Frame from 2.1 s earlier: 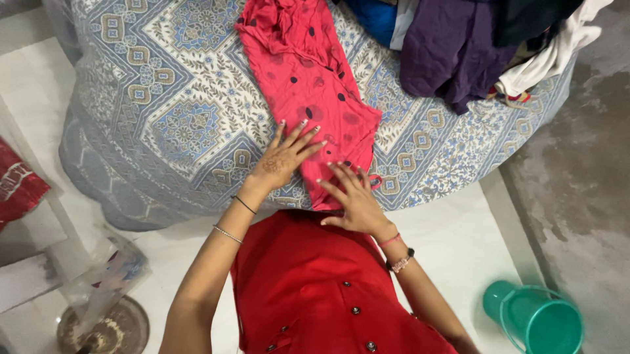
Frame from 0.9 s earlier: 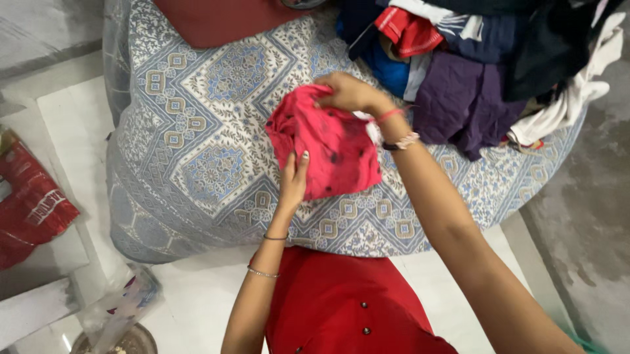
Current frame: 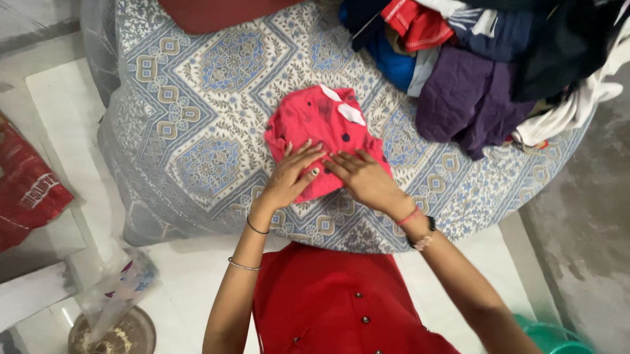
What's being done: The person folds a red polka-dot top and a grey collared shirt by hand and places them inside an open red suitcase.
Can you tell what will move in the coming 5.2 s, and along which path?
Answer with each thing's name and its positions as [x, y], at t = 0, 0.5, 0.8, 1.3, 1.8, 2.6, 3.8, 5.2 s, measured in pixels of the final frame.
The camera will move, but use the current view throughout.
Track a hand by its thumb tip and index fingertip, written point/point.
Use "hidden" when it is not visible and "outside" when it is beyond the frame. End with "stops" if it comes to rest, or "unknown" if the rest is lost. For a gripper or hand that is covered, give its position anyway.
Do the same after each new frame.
red polka-dot top: [323, 138] [349, 197] [338, 187] [346, 181] [347, 188] [336, 187] outside outside
left hand: [318, 174]/[324, 152] [294, 198]/[306, 183] [308, 191]/[302, 192] [308, 190]/[295, 198] [307, 194]/[297, 206] [305, 190]/[308, 190] outside outside
right hand: [345, 183]/[327, 161] [349, 189]/[347, 170] [333, 174]/[336, 150] [370, 199]/[378, 197] [391, 204]/[391, 205] [364, 184]/[363, 183] outside outside

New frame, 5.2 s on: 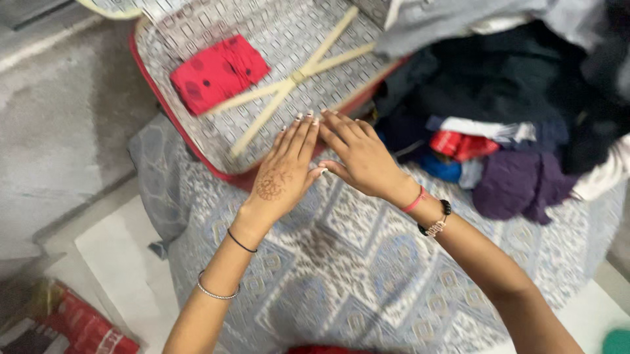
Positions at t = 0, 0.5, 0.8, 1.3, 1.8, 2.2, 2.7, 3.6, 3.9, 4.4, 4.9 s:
grey collared shirt: [537, 20] [537, 20] [537, 20] [537, 20] outside outside [557, 136] [440, 282] [455, 280] [446, 282] [484, 304]
left hand: [324, 171]/[314, 122] [446, 297]/[435, 250] [497, 331]/[484, 282] [571, 240]/[585, 184] outside [616, 118]/outside outside/[622, 212] [348, 344]/[335, 338] outside outside/[345, 334] outside/[394, 340]
right hand: [323, 167]/[320, 124] [446, 295]/[441, 251] [498, 332]/[495, 288] [575, 227]/[581, 188] outside outside [467, 181]/[484, 125] [457, 280]/[443, 263] [379, 283]/[368, 268] [421, 327]/[411, 316] [432, 348]/[416, 324]

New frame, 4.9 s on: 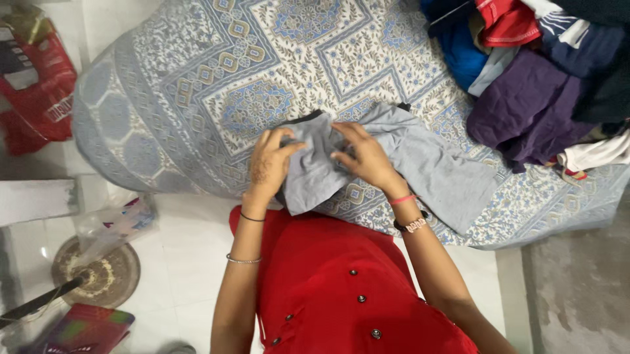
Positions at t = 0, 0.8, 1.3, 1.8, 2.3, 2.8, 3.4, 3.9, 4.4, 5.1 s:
grey collared shirt: [399, 149] [390, 113] [361, 94] [363, 111] [351, 112] [348, 113] [353, 120] [347, 128] [352, 107] [353, 111]
left hand: [286, 153]/[305, 145] [306, 167]/[300, 151] [274, 148]/[272, 140] [299, 160]/[301, 160] [260, 178]/[260, 166] [295, 181]/[294, 175] [303, 186]/[313, 172] [294, 203]/[301, 195] [345, 181]/[350, 159] [339, 109]/[338, 89]
right hand: [331, 156]/[331, 133] [435, 42]/[430, 20] [305, 85]/[299, 65] [332, 195]/[327, 183] [346, 190]/[349, 187] [390, 172]/[389, 166] [458, 175]/[472, 167] [449, 168]/[460, 156] [430, 103]/[430, 86] [431, 118]/[437, 101]

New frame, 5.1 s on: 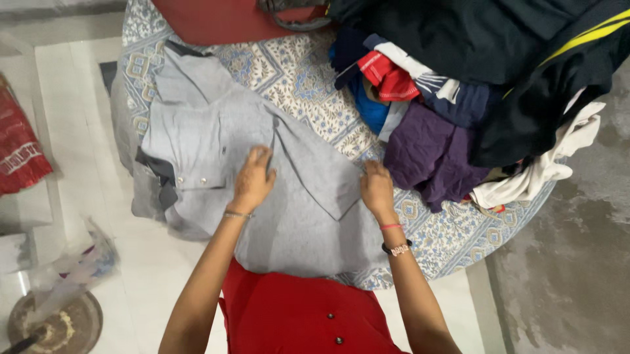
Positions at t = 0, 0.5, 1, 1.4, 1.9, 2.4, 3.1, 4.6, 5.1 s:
grey collared shirt: [276, 182] [277, 174] [280, 163] [281, 163] [281, 168] [278, 173] [281, 171] [287, 178] [283, 173]
left hand: [272, 171]/[270, 153] [251, 102]/[252, 85] [239, 92]/[235, 87] [307, 191]/[312, 179] [329, 255]/[341, 232] [334, 265]/[342, 242] [321, 257]/[325, 237] [178, 212]/[180, 208] [156, 186]/[148, 179]
right hand: [363, 174]/[367, 157] [384, 155]/[384, 154] [360, 118]/[364, 96] [376, 148]/[373, 133] [379, 235]/[392, 233] [382, 251]/[389, 233] [333, 252]/[334, 227] [249, 230]/[248, 212] [247, 218]/[249, 201]

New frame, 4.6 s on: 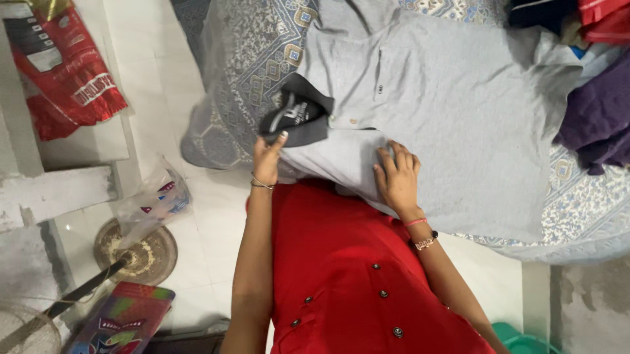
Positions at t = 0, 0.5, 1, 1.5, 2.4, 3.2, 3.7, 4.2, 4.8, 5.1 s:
grey collared shirt: [428, 118] [422, 113] [421, 100] [412, 104] [408, 107] [408, 114] [406, 105] [397, 113] [411, 129] [408, 112]
left hand: [289, 140]/[288, 136] [268, 109]/[261, 99] [276, 63]/[274, 60] [304, 57]/[304, 43] [303, 61]/[293, 30] [273, 74]/[268, 80] [267, 81]/[266, 80] [267, 68]/[272, 77] [289, 146]/[294, 142] [292, 144]/[290, 141]
right hand: [376, 167]/[380, 149] [374, 155]/[379, 138] [370, 68]/[372, 50] outside outside [328, 149]/[323, 128] [294, 97]/[298, 86] [304, 93]/[311, 96] [324, 158]/[326, 151] [337, 180]/[339, 173]

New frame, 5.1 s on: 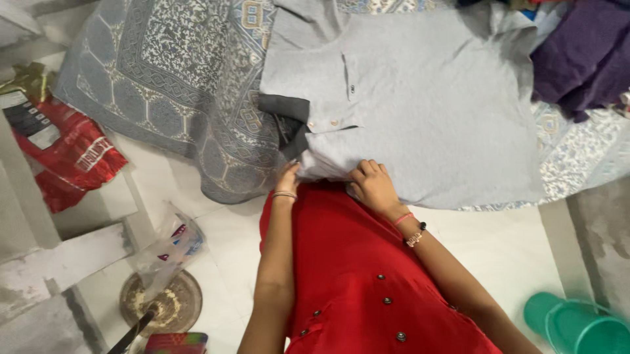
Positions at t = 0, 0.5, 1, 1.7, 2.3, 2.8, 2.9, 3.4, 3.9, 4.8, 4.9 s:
grey collared shirt: [404, 103] [413, 111] [406, 105] [423, 110] [441, 119] [423, 89] [416, 84] [400, 65] [389, 56] [382, 56] [380, 52]
left hand: [298, 161]/[295, 159] [297, 178]/[297, 175] [307, 193]/[308, 187] [330, 222]/[327, 218] [317, 208]/[316, 194] [303, 127]/[297, 100] [303, 112]/[301, 88] [306, 137]/[294, 121] [270, 98]/[267, 97] [262, 94]/[255, 90] [269, 68]/[256, 54]
right hand: [353, 185]/[353, 178] [361, 194]/[361, 190] [363, 202]/[366, 202] [373, 212]/[372, 209] [405, 189]/[395, 176] [355, 116]/[358, 98] [331, 123]/[335, 86] [327, 25]/[315, 9] outside outside [285, 2]/outside

